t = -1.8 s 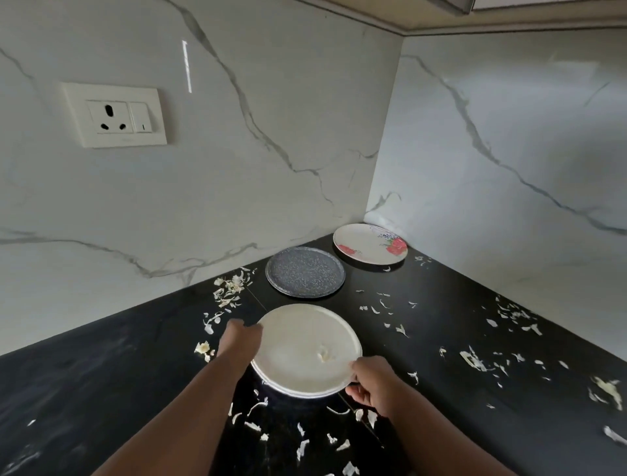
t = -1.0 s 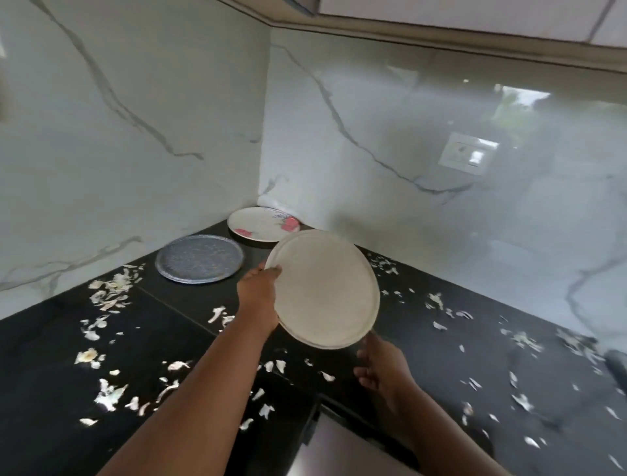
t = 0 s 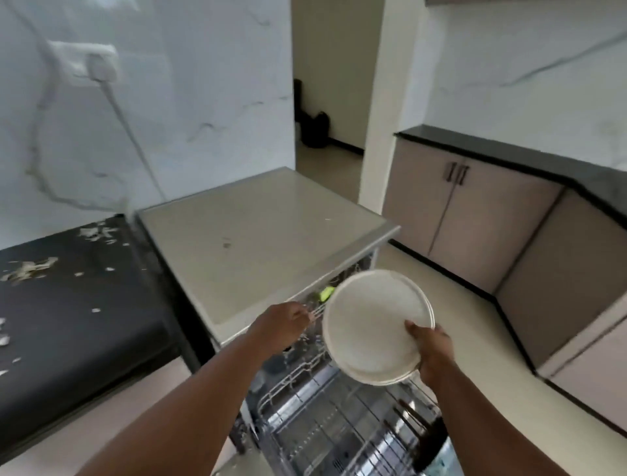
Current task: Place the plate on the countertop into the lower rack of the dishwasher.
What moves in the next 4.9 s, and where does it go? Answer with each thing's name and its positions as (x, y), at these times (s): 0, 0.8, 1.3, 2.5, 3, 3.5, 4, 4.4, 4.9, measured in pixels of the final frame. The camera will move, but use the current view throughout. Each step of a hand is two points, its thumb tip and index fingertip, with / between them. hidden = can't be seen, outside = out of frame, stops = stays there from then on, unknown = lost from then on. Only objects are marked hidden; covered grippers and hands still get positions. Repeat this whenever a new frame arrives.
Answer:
cream round plate: (378, 327) (366, 322) (364, 342) (371, 359) stops
left hand: (311, 316)/(309, 322) (327, 356)/(331, 333) (319, 423)/(319, 400) (256, 424)/(238, 397) outside unknown
right hand: (403, 327)/(411, 324) (378, 337)/(376, 332) (375, 348)/(376, 343) (263, 440)/(255, 396) outside outside outside outside outside

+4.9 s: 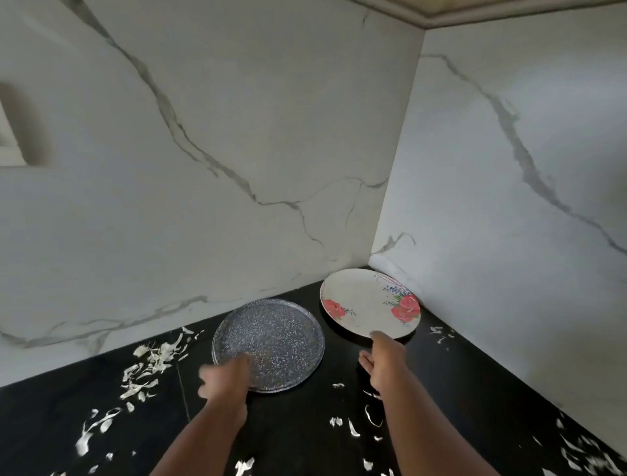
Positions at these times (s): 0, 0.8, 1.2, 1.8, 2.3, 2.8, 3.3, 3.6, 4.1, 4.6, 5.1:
grey speckled plate: (268, 344) (290, 336) (317, 375) outside hidden hidden hidden hidden hidden hidden hidden
white plate with red flowers: (370, 303) (438, 306) (568, 365) hidden hidden hidden hidden hidden hidden hidden hidden
left hand: (246, 357)/(214, 372) (263, 375)/(261, 368) (274, 441)/(272, 428) unknown
right hand: (371, 339)/(374, 340) (446, 344)/(453, 329) (615, 460)/(615, 440) unknown

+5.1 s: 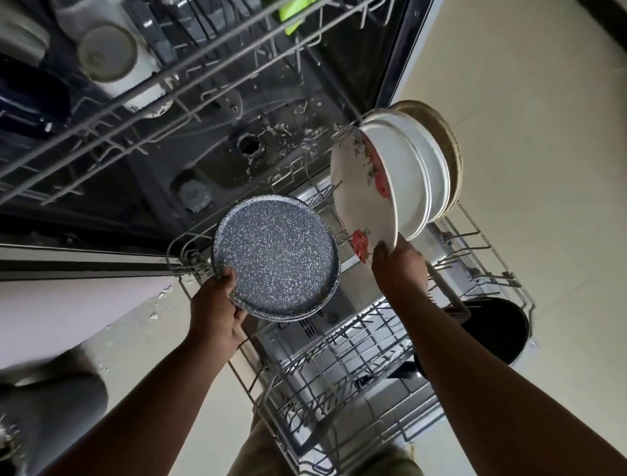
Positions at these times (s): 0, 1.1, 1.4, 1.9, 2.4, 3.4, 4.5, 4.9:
cream round plate: (406, 182) (406, 182) (406, 182) (406, 182) (406, 182) (406, 182) (406, 182) (329, 157)
grey speckled plate: (276, 257) (353, 185) (358, 189) (351, 187) (340, 182) (344, 197) (344, 197) (295, 169)
white plate with red flowers: (363, 196) (385, 163) (385, 163) (385, 163) (385, 163) (385, 163) (385, 163) (314, 152)
large wire dishwasher rack: (348, 309) (348, 309) (348, 309) (348, 309) (348, 309) (348, 309) (329, 293) (293, 229)
left hand: (233, 269)/(238, 266) (291, 267)/(282, 241) (288, 285)/(280, 259) (285, 295)/(278, 268) (283, 310)/(275, 278) (355, 376)/(327, 339) (346, 437)/(352, 393) (295, 351)/(284, 314)
right hand: (381, 240)/(383, 237) (368, 201)/(375, 172) (371, 207)/(380, 182) (363, 206)/(371, 176) (359, 224)/(372, 193) (385, 285)/(380, 259) (450, 367)/(430, 371) (389, 290)/(384, 276)

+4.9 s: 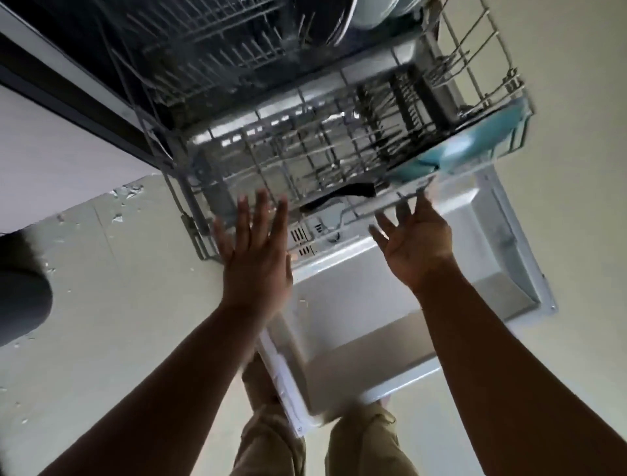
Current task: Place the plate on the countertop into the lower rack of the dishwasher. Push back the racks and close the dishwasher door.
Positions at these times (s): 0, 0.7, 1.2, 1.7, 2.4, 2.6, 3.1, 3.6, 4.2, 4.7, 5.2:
large wire dishwasher rack: (309, 98) outside outside outside outside outside outside outside hidden hidden hidden
silver dishwasher door: (358, 245) (358, 245) (358, 245) (358, 245) (365, 233) (365, 234) (402, 238) outside hidden outside outside
left hand: (286, 253)/(281, 198) (237, 157)/(209, 88) (226, 139)/(204, 62) (294, 344)/(279, 346) (315, 398)/(308, 411) (315, 403)/(314, 403) outside unknown
right hand: (417, 197)/(410, 186) (318, 55)/(312, 44) (345, 54)/(340, 37) (413, 295)/(411, 289) (451, 322)/(446, 326) (462, 322)/(450, 327) (593, 358)/(544, 385) unknown

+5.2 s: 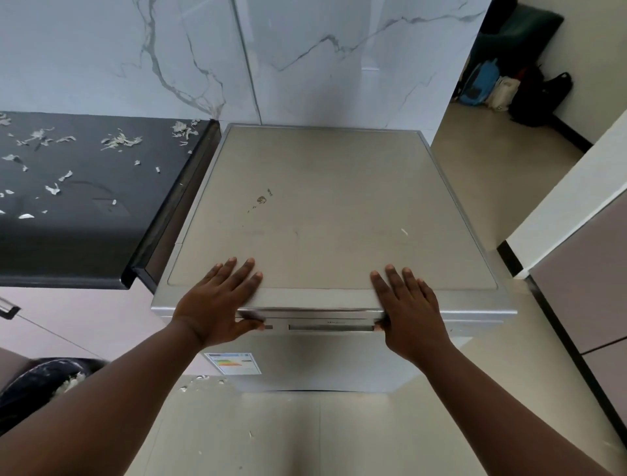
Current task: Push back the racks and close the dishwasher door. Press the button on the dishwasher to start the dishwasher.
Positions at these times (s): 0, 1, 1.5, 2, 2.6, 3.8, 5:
left hand: (265, 323)/(251, 279) (272, 307)/(271, 237) unknown
right hand: (379, 324)/(376, 272) (370, 323)/(370, 243) (284, 264)/(342, 230) (222, 159)/(252, 118) (176, 32)/outside outside (314, 170)/(340, 90)

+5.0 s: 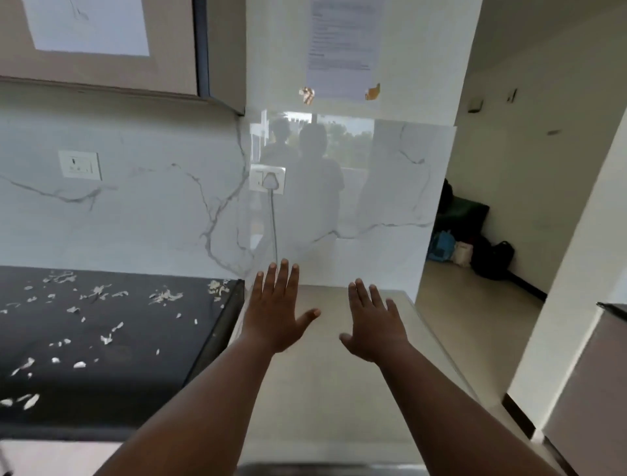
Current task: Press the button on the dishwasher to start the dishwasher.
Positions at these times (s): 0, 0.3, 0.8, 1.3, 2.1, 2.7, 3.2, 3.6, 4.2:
left hand: (317, 307)/(291, 262) (312, 361)/(287, 311) (260, 366)/(236, 316) (241, 421)/(233, 359) outside/(246, 415) outside/(248, 431) outside/(249, 431) outside/(252, 428) outside/(252, 426)
right hand: (340, 331)/(355, 280) (336, 371)/(356, 316) (282, 376)/(314, 324) (250, 420)/(286, 370) (286, 467)/(298, 401) (286, 456)/(304, 406) (285, 453)/(305, 405) stops

